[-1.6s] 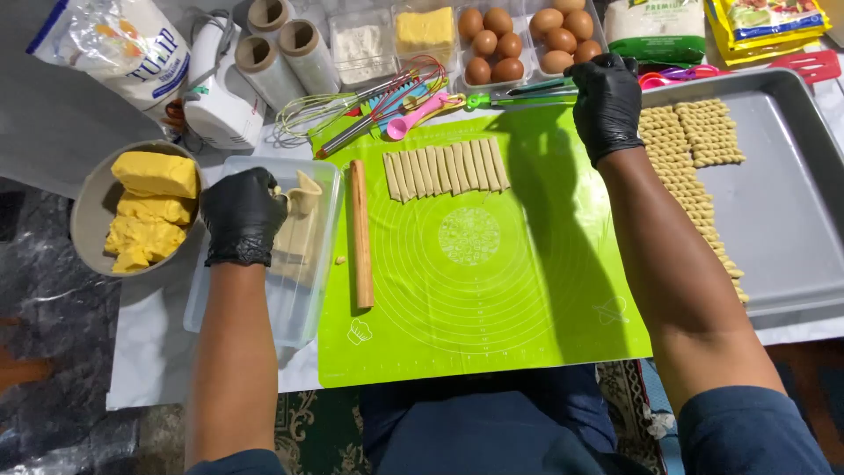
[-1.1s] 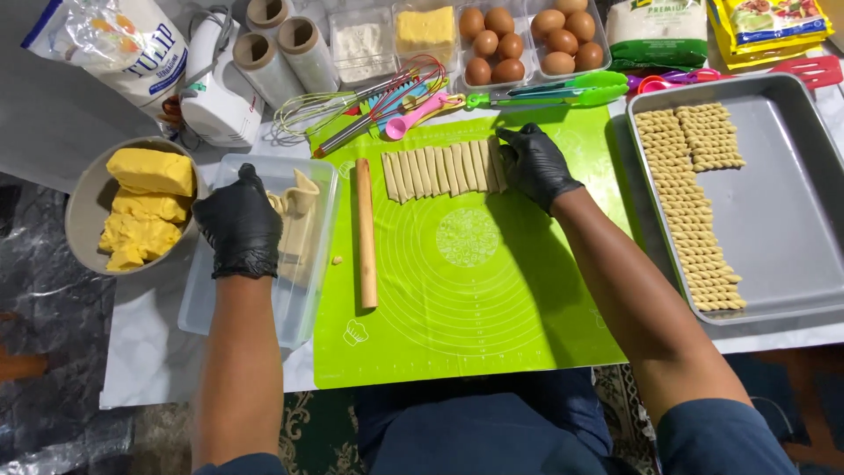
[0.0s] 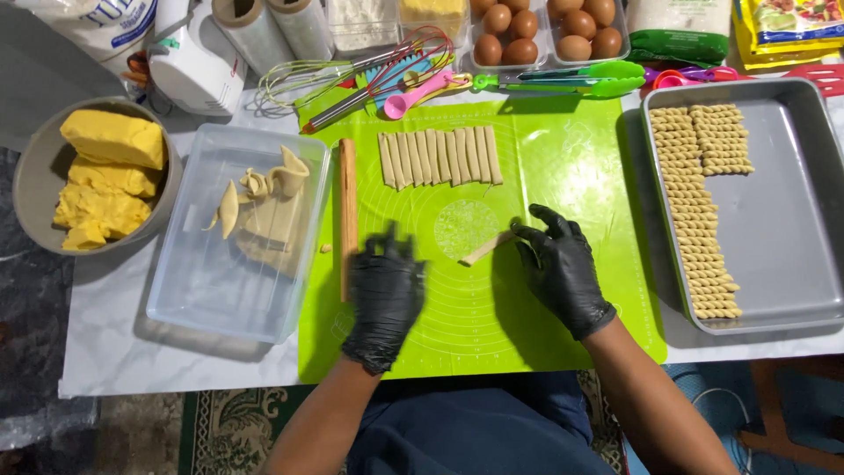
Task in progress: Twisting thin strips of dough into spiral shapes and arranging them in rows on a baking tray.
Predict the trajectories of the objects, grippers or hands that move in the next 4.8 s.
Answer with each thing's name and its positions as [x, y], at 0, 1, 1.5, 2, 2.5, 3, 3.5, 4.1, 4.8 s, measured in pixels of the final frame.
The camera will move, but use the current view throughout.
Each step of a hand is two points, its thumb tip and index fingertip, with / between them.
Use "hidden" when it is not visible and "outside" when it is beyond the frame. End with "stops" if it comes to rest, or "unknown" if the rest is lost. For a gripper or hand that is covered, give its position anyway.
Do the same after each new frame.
strip of dough: [485, 248] [475, 267] [470, 276] [472, 269] [471, 273] [470, 277] [469, 281] [487, 266] [478, 269]
left hand: [421, 267]/[410, 243] [461, 301]/[465, 254] [460, 318]/[466, 276] [456, 298]/[460, 261] [462, 302]/[463, 262] [457, 301]/[464, 261] [449, 318]/[455, 280] [477, 305]/[475, 261] [455, 307]/[452, 266]
right hand: [520, 247]/[514, 230] [480, 298]/[468, 246] [486, 314]/[479, 272] [487, 305]/[488, 261] [475, 299]/[466, 255] [471, 305]/[467, 258] [480, 326]/[475, 280] [482, 298]/[495, 244] [497, 299]/[500, 248]

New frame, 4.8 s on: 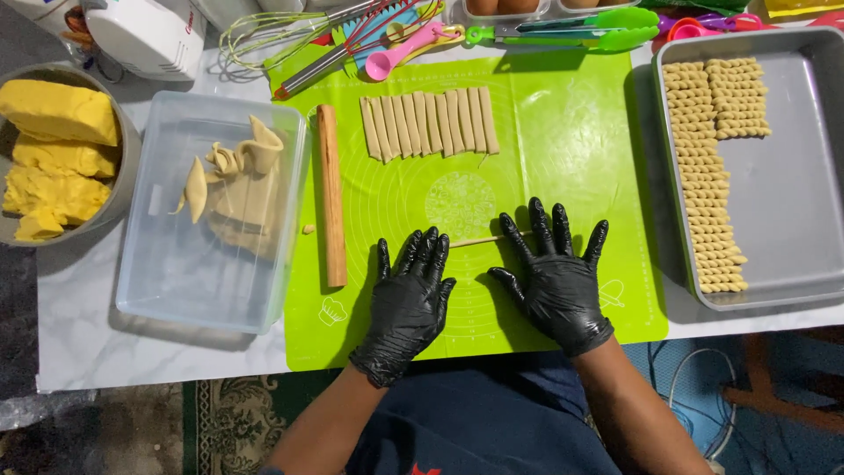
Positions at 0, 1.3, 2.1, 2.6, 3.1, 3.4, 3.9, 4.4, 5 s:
strip of dough: [475, 240] [465, 234] [494, 231] [498, 222] [489, 228] [485, 228] [490, 227] [486, 222] [495, 224]
left hand: [451, 282]/[447, 238] [442, 267]/[430, 224] [482, 262]/[472, 215] [485, 255]/[467, 198] [459, 273]/[430, 212] [451, 256]/[424, 198] [465, 254]/[427, 198] [451, 258]/[406, 199] [457, 254]/[436, 206]
right hand: [495, 273]/[498, 218] [491, 259]/[494, 210] [507, 269]/[518, 211] [519, 250]/[534, 194] [528, 264]/[540, 210] [530, 255]/[546, 199] [536, 259]/[550, 204] [539, 256]/[557, 200] [530, 279]/[544, 227]

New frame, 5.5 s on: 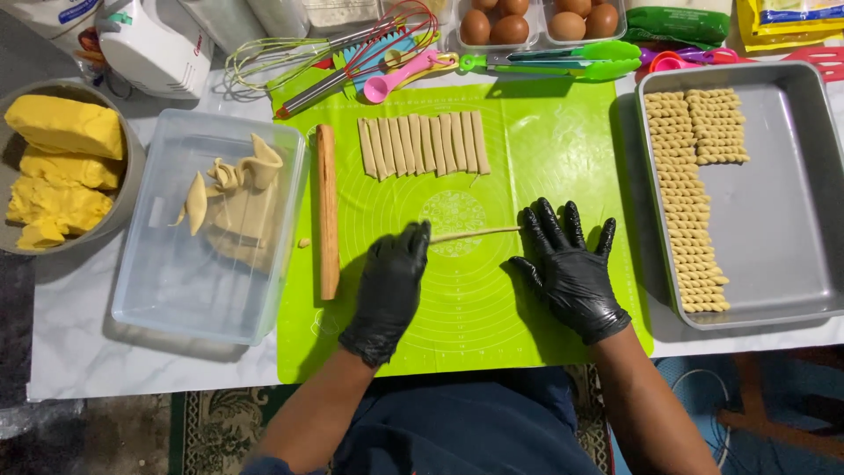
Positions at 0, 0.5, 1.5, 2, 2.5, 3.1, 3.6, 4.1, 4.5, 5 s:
strip of dough: [477, 232] [481, 237] [479, 236] [475, 221] [477, 232] [470, 240] [471, 222] [475, 225] [476, 229] [466, 245]
left hand: [411, 256]/[427, 224] [421, 282]/[438, 257] [418, 283]/[434, 260] [409, 228]/[429, 192] [418, 275]/[432, 248] [407, 254]/[411, 242] [408, 260]/[422, 242] [408, 248]/[413, 233] [407, 244]/[411, 239] [411, 252]/[414, 236]
right hand: [514, 262]/[521, 212] [512, 254]/[522, 204] [508, 254]/[520, 203] [509, 254]/[520, 203] [512, 253]/[521, 202] [539, 230]/[533, 226] [527, 251]/[526, 206] [536, 218]/[539, 209] [548, 219]/[541, 211] [517, 237]/[519, 216]

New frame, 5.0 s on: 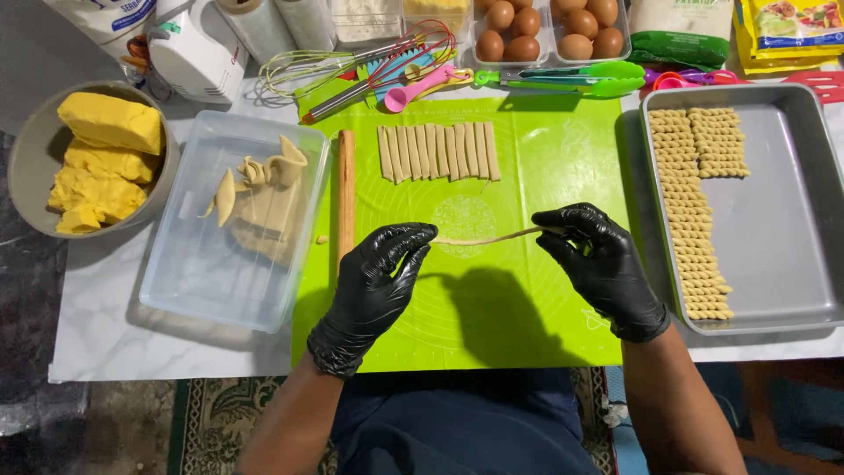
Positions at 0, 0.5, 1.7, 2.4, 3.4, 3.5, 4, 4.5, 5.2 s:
strip of dough: [483, 241] [479, 249] [485, 245] [494, 239] [472, 225] stops
left hand: [431, 246]/[435, 230] [469, 242]/[462, 200] [487, 255]/[473, 240] [468, 251]/[469, 236] [445, 222]/[444, 219] [448, 229]/[444, 226] [435, 232]/[432, 236] [437, 231]/[439, 222] [440, 232]/[440, 229]
right hand: [531, 237]/[533, 217] [492, 246]/[486, 229] [498, 242]/[499, 232] [515, 242]/[520, 233] [496, 231]/[493, 211] [499, 231]/[494, 217] [497, 226]/[492, 218] stops

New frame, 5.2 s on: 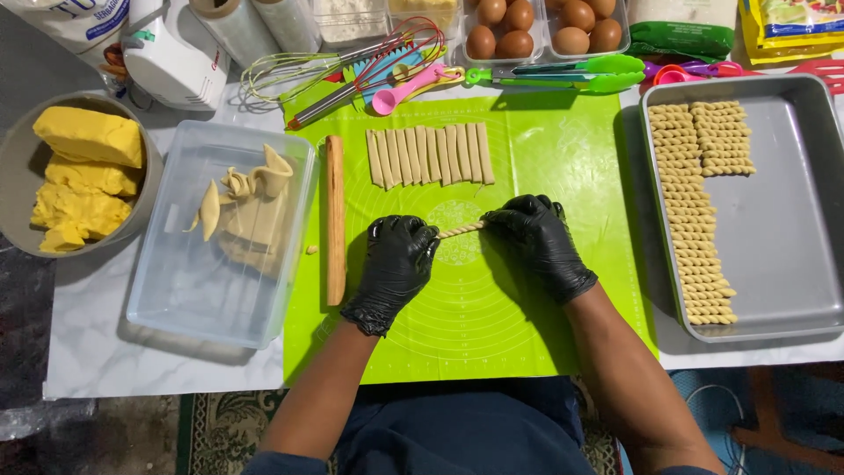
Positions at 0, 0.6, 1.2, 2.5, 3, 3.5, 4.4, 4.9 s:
strip of dough: [460, 230] [461, 230] [467, 232] [489, 229] [488, 226] hidden hidden hidden
teal plastic dough scraper: [546, 69] [546, 69] [546, 69] [553, 70] [511, 218] [501, 226] [559, 59] [554, 76]
left hand: [432, 239]/[432, 236] [430, 244]/[432, 238] [441, 255]/[454, 231] [483, 236]/[485, 228] [485, 236]/[478, 235] [486, 233]/[478, 237] [492, 234]/[480, 224] [491, 235]/[486, 233]
right hand: [489, 230]/[485, 221] [490, 232]/[486, 222] [489, 232]/[486, 220] [591, 61]/[590, 57] [533, 257]/[531, 208] [525, 265]/[513, 225] [587, 57]/[577, 48] [578, 70]/[572, 60]

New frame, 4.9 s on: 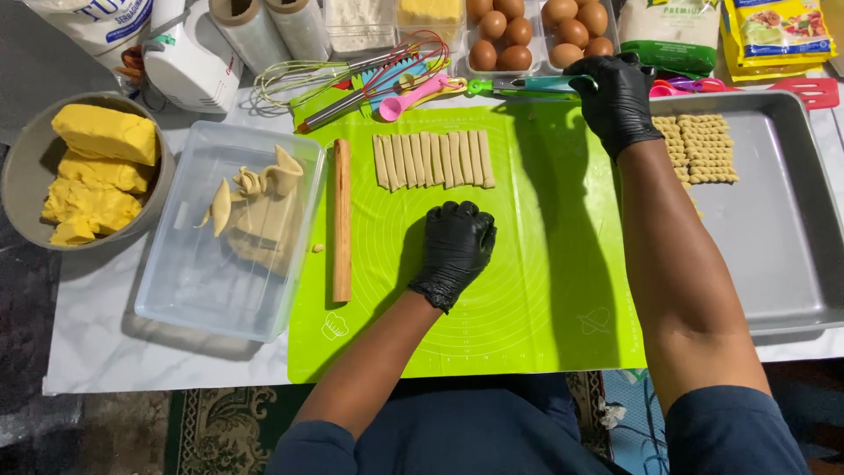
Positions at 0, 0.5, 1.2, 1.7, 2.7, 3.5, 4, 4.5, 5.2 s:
strip of dough: hidden [466, 241] [465, 245] [468, 237] [482, 241] [714, 187] stops
left hand: [491, 231]/[486, 230] [456, 262]/[450, 243] [449, 254]/[445, 250] [447, 249]/[448, 249] [458, 249]/[456, 246] [680, 195]/[675, 196] [689, 192]/[697, 194] [676, 191]/[684, 190] [444, 228]/[442, 222]
right hand: [573, 78]/[568, 69] [488, 216]/[481, 210] [488, 240]/[486, 235] [495, 234]/[488, 233] [515, 245]/[511, 237] [737, 189]/[744, 185] [738, 188]/[742, 181] [775, 187]/[770, 170] [497, 135]/[491, 127]

